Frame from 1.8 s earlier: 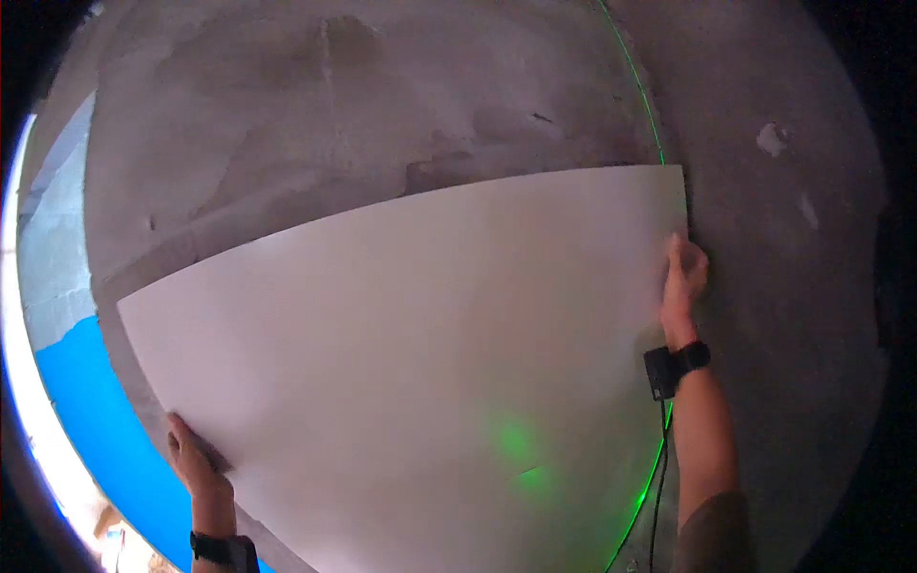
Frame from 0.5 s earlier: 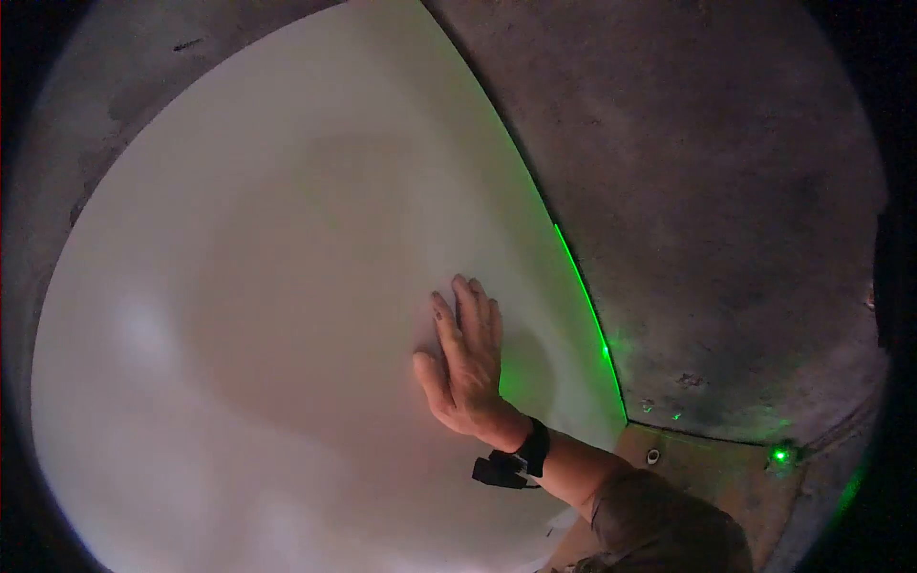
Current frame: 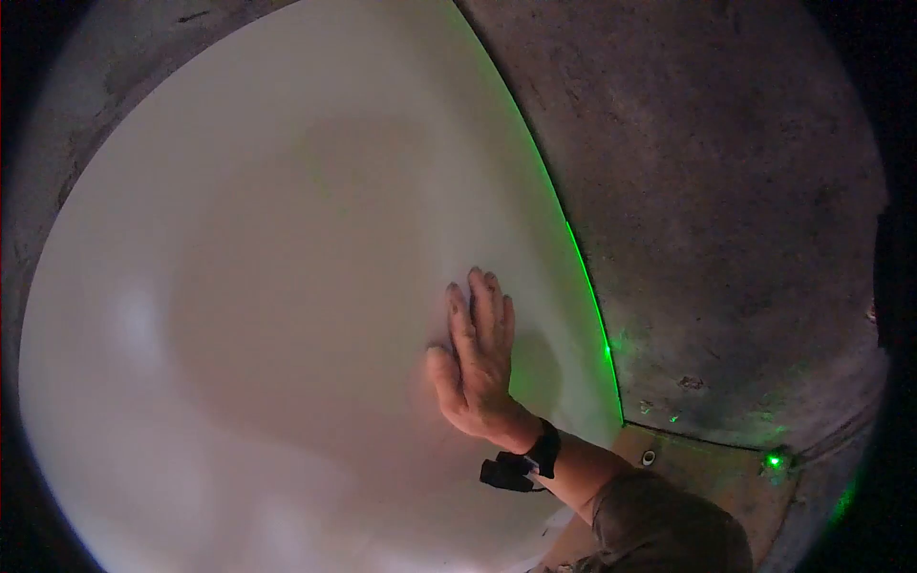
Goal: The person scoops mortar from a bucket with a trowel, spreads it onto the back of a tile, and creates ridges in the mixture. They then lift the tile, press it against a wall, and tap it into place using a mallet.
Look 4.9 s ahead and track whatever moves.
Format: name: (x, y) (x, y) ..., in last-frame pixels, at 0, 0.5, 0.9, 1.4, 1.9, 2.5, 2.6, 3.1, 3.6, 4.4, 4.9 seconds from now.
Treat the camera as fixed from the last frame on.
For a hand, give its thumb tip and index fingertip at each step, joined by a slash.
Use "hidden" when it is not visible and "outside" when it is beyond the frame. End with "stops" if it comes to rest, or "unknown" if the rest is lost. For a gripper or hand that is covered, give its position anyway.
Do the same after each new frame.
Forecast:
large off-white tile: hidden (318, 352) (334, 413) (333, 379) (336, 365) stops
gray rubber mallet: hidden hidden (638, 508) (638, 508) (638, 508) (638, 508) (638, 508) (641, 514) (603, 423) (182, 190) (494, 201)

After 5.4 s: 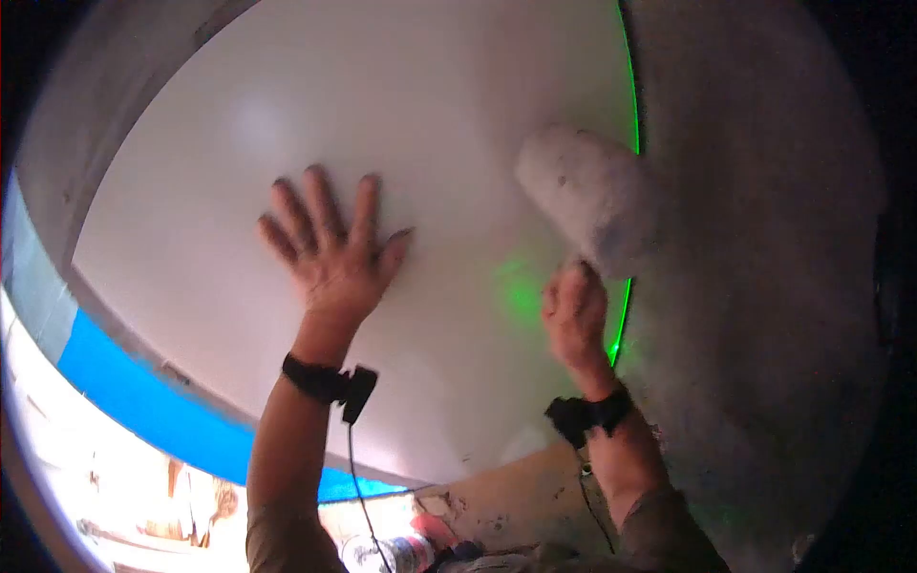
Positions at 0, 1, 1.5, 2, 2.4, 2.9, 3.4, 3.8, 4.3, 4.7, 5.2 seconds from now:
gray rubber mallet: (587, 201) (475, 114) (523, 124) (380, 81) (188, 193) (214, 247) (232, 239) (247, 262) (262, 262) (238, 265) (79, 316)
left hand: (399, 230)/(363, 175) (392, 239)/(366, 189) (396, 255)/(362, 203) (254, 304)/(215, 261) (275, 385)/(242, 354) (263, 377)/(238, 354) (249, 413)/(224, 392) (238, 405)/(228, 390) (237, 407)/(230, 393) (226, 408)/(219, 395) (195, 370)/(169, 337)
right hand: (564, 263)/(554, 274) (522, 203)/(524, 206) (528, 208)/(533, 198) (393, 193)/(410, 200) (227, 294)/(271, 306) (228, 329)/(270, 330) (223, 332)/(265, 313) (236, 363)/(269, 342) (259, 341)/(296, 323) (239, 350)/(279, 330) (133, 373)/(176, 371)

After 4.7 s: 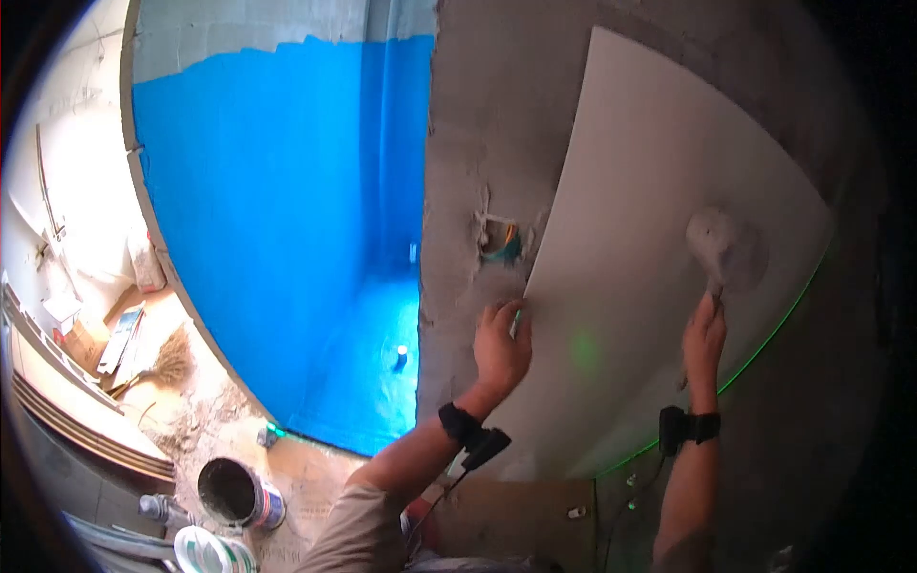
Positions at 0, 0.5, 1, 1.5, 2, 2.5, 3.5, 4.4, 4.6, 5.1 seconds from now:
gray rubber mallet: (721, 249) (792, 228) (727, 142) (740, 142) (757, 200) (808, 186) (742, 133) (791, 203) (773, 221) (780, 256)
left hand: (524, 319)/(519, 300) (615, 273)/(627, 229) (608, 274)/(625, 233) (611, 276)/(625, 233) (629, 258)/(629, 206) (666, 243)/(672, 200) (667, 244)/(675, 200) (660, 240)/(672, 199) (661, 238)/(670, 199) (704, 254)/(705, 219)
right hand: (707, 296)/(699, 297) (751, 272)/(718, 285) (719, 201)/(699, 230) (733, 195)/(715, 224) (752, 263)/(732, 282) (788, 241)/(769, 241) (745, 206)/(728, 204) (770, 250)/(752, 249) (764, 258)/(750, 274) (781, 300)/(772, 303)

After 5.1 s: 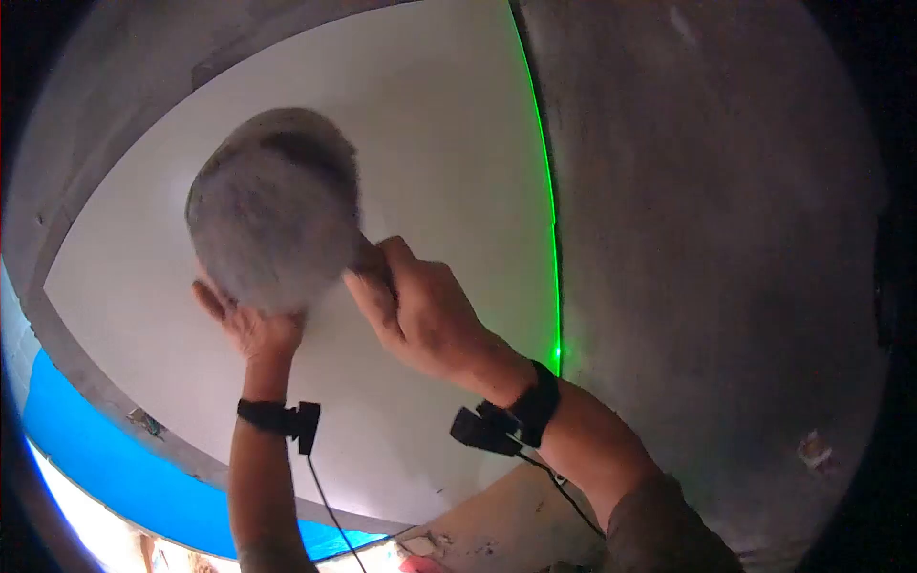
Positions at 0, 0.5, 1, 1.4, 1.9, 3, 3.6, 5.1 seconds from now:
gray rubber mallet: (275, 212) (407, 120) (412, 186) (460, 242) (430, 273) (422, 215) (231, 200) (72, 247)
left hand: (282, 274)/(246, 243) (271, 287)/(237, 255) (269, 287)/(239, 255) (269, 286)/(245, 253) (264, 284)/(237, 251) (279, 291)/(243, 258) (243, 401)/(209, 355) (155, 380)/(130, 349)
right hand: (349, 262)/(379, 258) (427, 198)/(435, 214) (435, 258)/(441, 264) (451, 303)/(452, 305) (446, 322)/(457, 314) (433, 277)/(439, 270) (255, 279)/(287, 279) (89, 296)/(129, 312)

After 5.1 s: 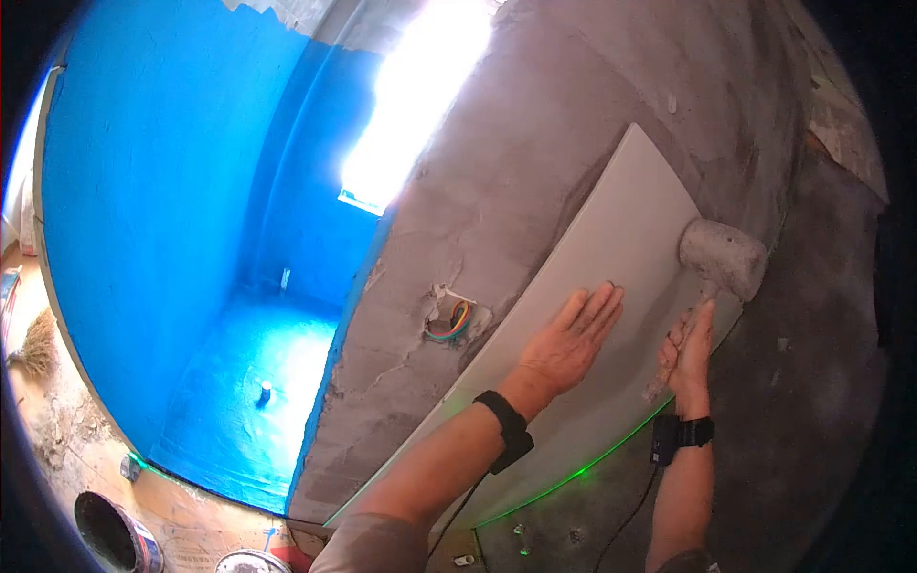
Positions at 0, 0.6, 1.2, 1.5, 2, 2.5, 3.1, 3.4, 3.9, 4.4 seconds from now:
gray rubber mallet: (721, 259) (723, 266) (664, 363) (561, 464) (565, 443) (632, 405) (635, 380) (645, 391) (557, 443) (606, 434)
left hand: (598, 343)/(616, 305) (536, 403)/(570, 360) (525, 412)/(545, 384) (506, 425)/(526, 402) (505, 424)/(524, 404) (463, 403)/(454, 383) (458, 402)/(450, 389) (463, 394)/(451, 392) (446, 389)/(432, 391) (450, 387)/(436, 378)
right hand: (713, 302)/(684, 321) (714, 310)/(690, 313) (649, 401)/(627, 417) (542, 472)/(524, 477) (551, 462)/(535, 476) (625, 416)/(632, 400) (623, 410)/(625, 405) (633, 420)/(623, 429) (534, 461)/(523, 472) (599, 454)/(590, 454)

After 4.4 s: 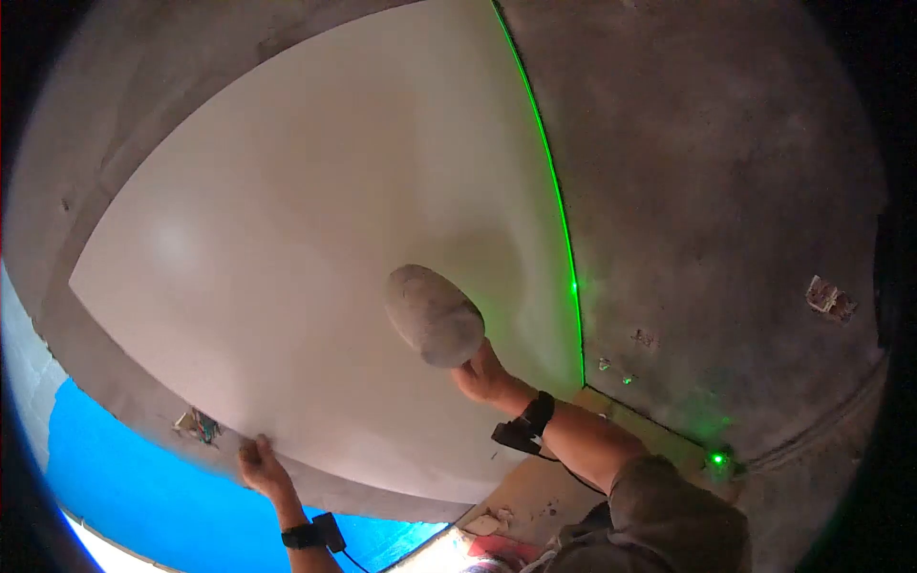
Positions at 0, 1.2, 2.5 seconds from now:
gray rubber mallet: (434, 317) (507, 88) (454, 110)
left hand: (261, 438)/(253, 439) (444, 250)/(409, 206) (417, 289)/(397, 251)
right hand: (441, 351)/(445, 350) (518, 126)/(517, 118) (478, 144)/(480, 164)

